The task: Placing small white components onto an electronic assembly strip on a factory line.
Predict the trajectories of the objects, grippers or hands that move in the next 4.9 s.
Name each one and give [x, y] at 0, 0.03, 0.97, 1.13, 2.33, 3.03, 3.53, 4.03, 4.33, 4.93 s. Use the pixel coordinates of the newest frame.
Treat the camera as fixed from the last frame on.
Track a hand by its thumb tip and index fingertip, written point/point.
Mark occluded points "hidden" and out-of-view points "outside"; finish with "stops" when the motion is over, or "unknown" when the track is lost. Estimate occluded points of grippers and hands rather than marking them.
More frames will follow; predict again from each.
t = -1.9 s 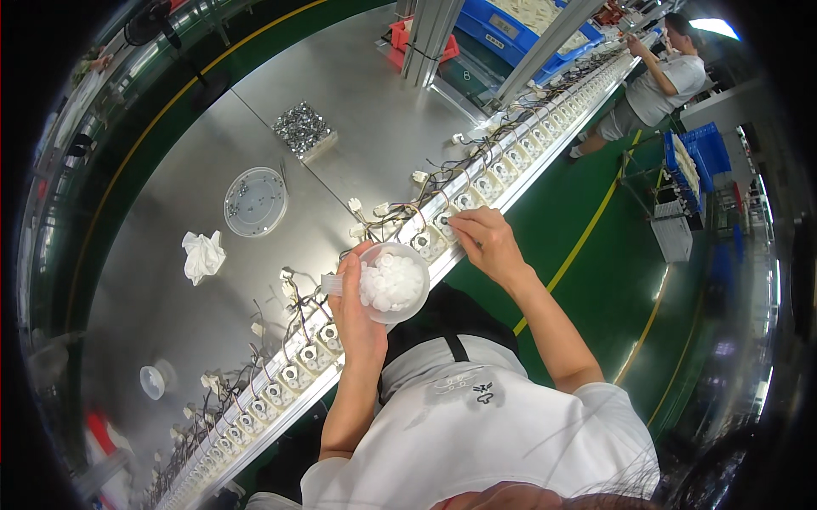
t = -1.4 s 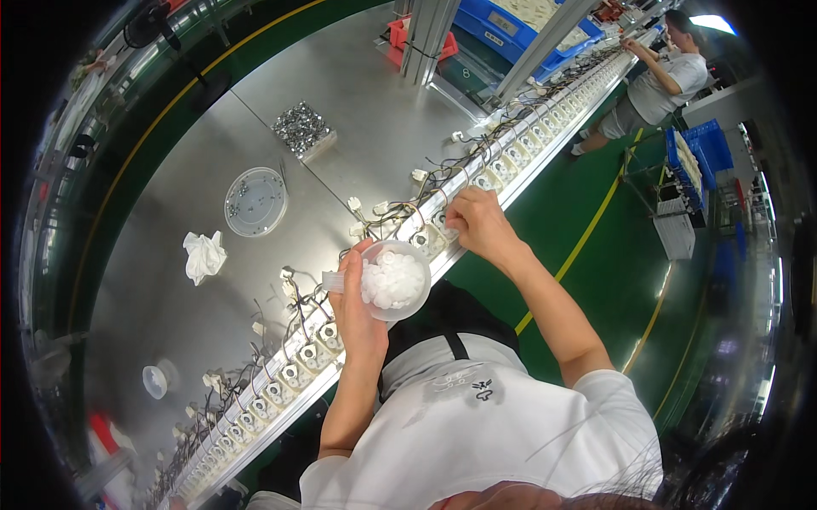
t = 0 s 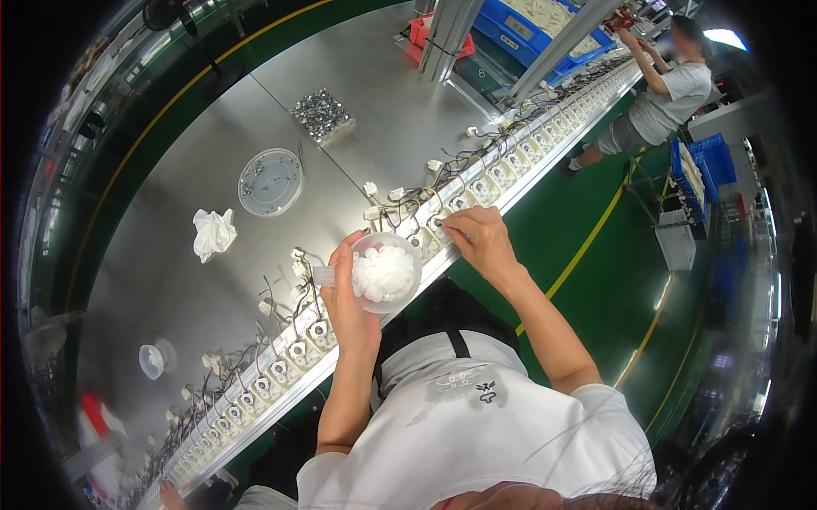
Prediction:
clear plastic cup of white components: [383, 272] [383, 272] [406, 302] [421, 309] [398, 331] [366, 348] [364, 356] [376, 352] [376, 351] [367, 344]
left hand: [344, 247]/[360, 235] [344, 248]/[359, 236] [369, 284]/[377, 266] [382, 293]/[389, 273] [357, 321]/[366, 299] [321, 339]/[333, 318] [319, 346]/[332, 325] [335, 340]/[347, 321] [340, 340]/[348, 320] [329, 335]/[337, 315]
right hand: [451, 230]/[451, 225] [451, 230]/[450, 225] [438, 276]/[438, 248] [441, 298]/[443, 267] [420, 272]/[417, 265] [428, 238]/[428, 232] [431, 248]/[427, 247] [429, 227]/[427, 229] [405, 287]/[407, 270] [381, 319]/[379, 314]

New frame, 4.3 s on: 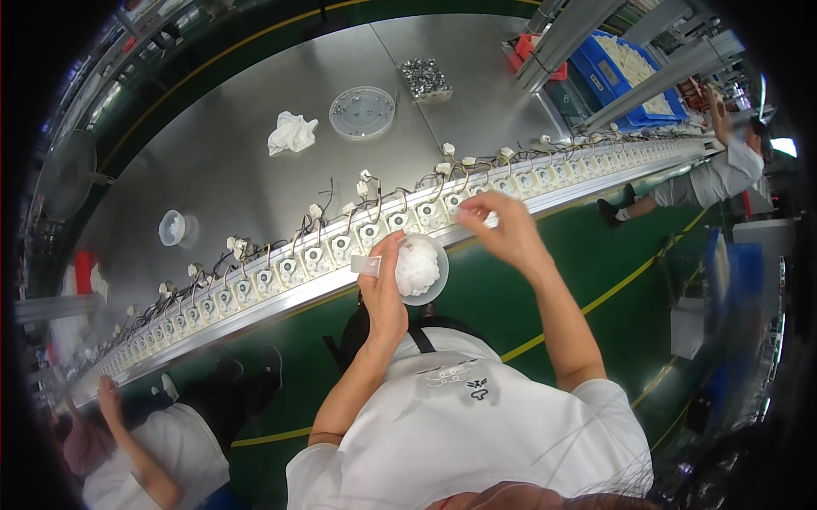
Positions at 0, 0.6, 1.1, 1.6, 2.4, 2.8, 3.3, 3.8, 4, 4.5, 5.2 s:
clear plastic cup of white components: [416, 269] [411, 260] [389, 255] [382, 255] [389, 257] [399, 261] [394, 266] [388, 259] [387, 258] [385, 256] [354, 249]
left hand: [390, 244]/[402, 234] [381, 236]/[393, 226] [353, 230]/[369, 221] [344, 231]/[361, 222] [355, 233]/[371, 223] [366, 234]/[381, 224] [360, 240]/[376, 229] [357, 231]/[374, 223] [358, 232]/[374, 223] [357, 229]/[374, 221] [316, 225]/[336, 216]
right hand: [463, 222]/[469, 211] [435, 239]/[436, 232] [476, 210]/[474, 201] [469, 212]/[469, 207] [469, 206]/[469, 208] [469, 207]/[469, 206] [470, 205]/[469, 199] [477, 207]/[475, 203] [415, 231]/[420, 213] [404, 231]/[403, 221] [447, 219]/[447, 214]

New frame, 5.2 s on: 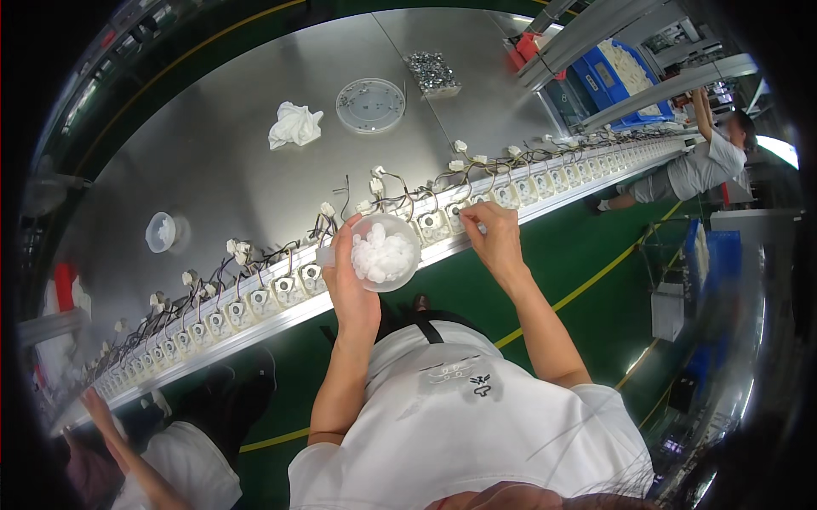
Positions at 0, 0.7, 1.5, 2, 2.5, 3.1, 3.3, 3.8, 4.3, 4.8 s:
clear plastic cup of white components: [383, 252] [384, 253] [382, 255] [395, 260] [402, 268] [384, 270] [378, 268] [370, 263] [360, 258] [337, 262]
left hand: [343, 229]/[359, 217] [345, 229]/[360, 218] [344, 229]/[360, 219] [360, 232]/[375, 223] [371, 237]/[387, 229] [355, 240]/[371, 230] [351, 236]/[369, 227] [347, 232]/[365, 224] [331, 225]/[350, 219] [299, 233]/[318, 222]
right hand: [467, 218]/[466, 214] [465, 223]/[464, 217] [469, 229]/[463, 223] [470, 217]/[465, 218] [458, 217]/[462, 212] [398, 246]/[398, 230] [398, 251]/[389, 234] [384, 261]/[374, 247] [434, 237]/[435, 230] [441, 232]/[442, 229]

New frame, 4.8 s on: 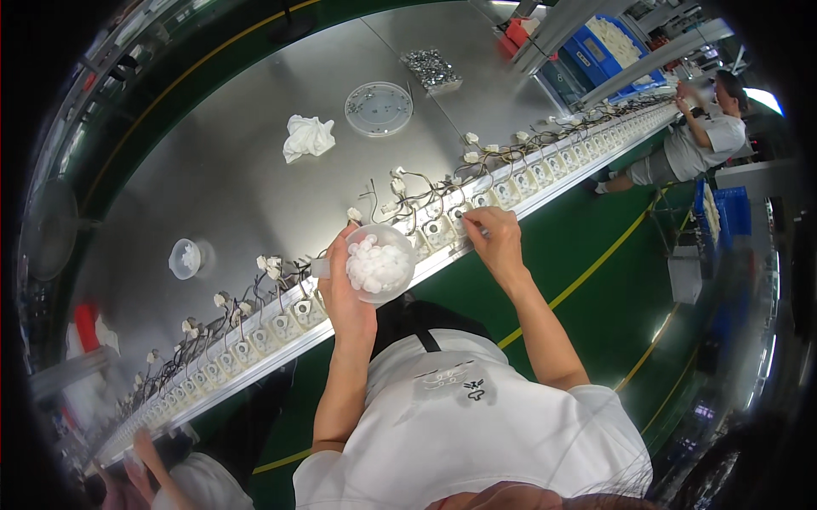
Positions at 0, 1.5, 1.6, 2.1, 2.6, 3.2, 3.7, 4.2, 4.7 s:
clear plastic cup of white components: [378, 263] [413, 303] [413, 306] [395, 305] [368, 311] [379, 316] [363, 317] [341, 327] [332, 326]
left hand: [338, 240]/[353, 227] [377, 285]/[388, 270] [380, 285]/[390, 271] [363, 284]/[377, 270] [333, 290]/[346, 276] [341, 297]/[353, 283] [328, 300]/[338, 283] [308, 306]/[320, 290] [301, 304]/[315, 289]
right hand: [468, 222]/[469, 220] [420, 280]/[420, 256] [416, 283]/[412, 260] [431, 253]/[431, 244] [423, 244]/[421, 240] [417, 236]/[417, 239] [413, 237]/[415, 232] [345, 302]/[347, 289] [321, 314]/[314, 306]

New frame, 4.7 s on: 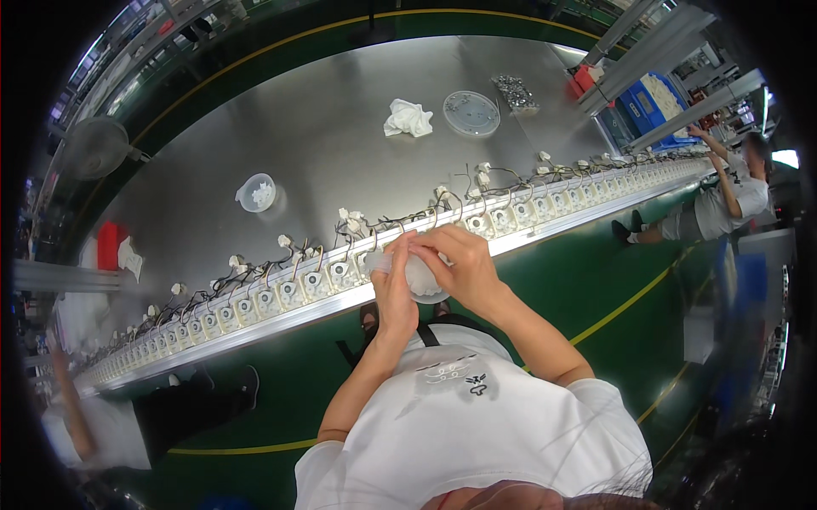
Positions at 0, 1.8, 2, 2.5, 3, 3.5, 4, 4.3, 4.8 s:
right hand: [422, 252]/[418, 242] [486, 228]/[488, 225] [443, 242]/[448, 230] [470, 235]/[471, 227] [529, 218]/[530, 213] [529, 219]/[530, 216] [497, 216]/[501, 205] [423, 255]/[429, 228] [445, 234]/[446, 223]

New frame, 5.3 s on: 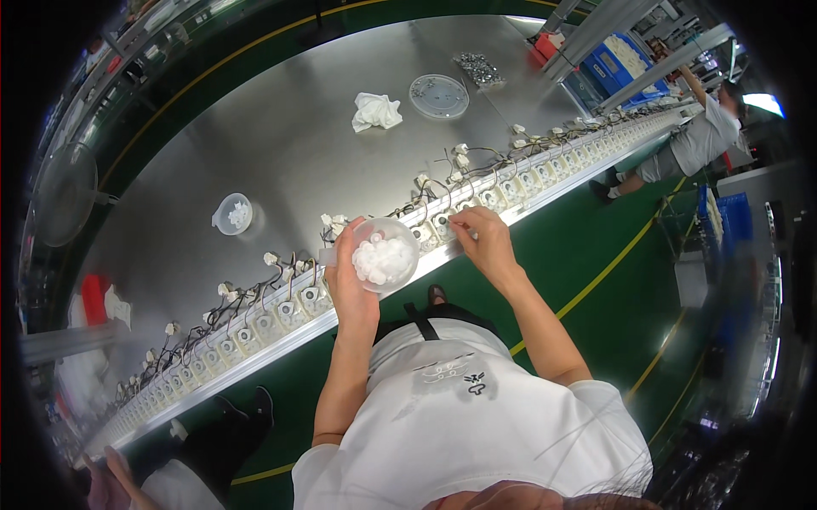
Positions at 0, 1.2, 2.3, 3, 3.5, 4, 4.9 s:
clear plastic cup of white components: [383, 255] [399, 265] [354, 254] [356, 259] [369, 266] [363, 271] [358, 272]
left hand: [346, 231]/[362, 220] [369, 238]/[383, 229] [316, 231]/[335, 220] [321, 234]/[338, 226] [338, 239]/[355, 230] [331, 243]/[349, 234] unknown
right hand: [455, 226]/[456, 220] [412, 238]/[418, 218] [434, 243]/[432, 238] [433, 250]/[428, 245] [435, 238]/[434, 238] stops

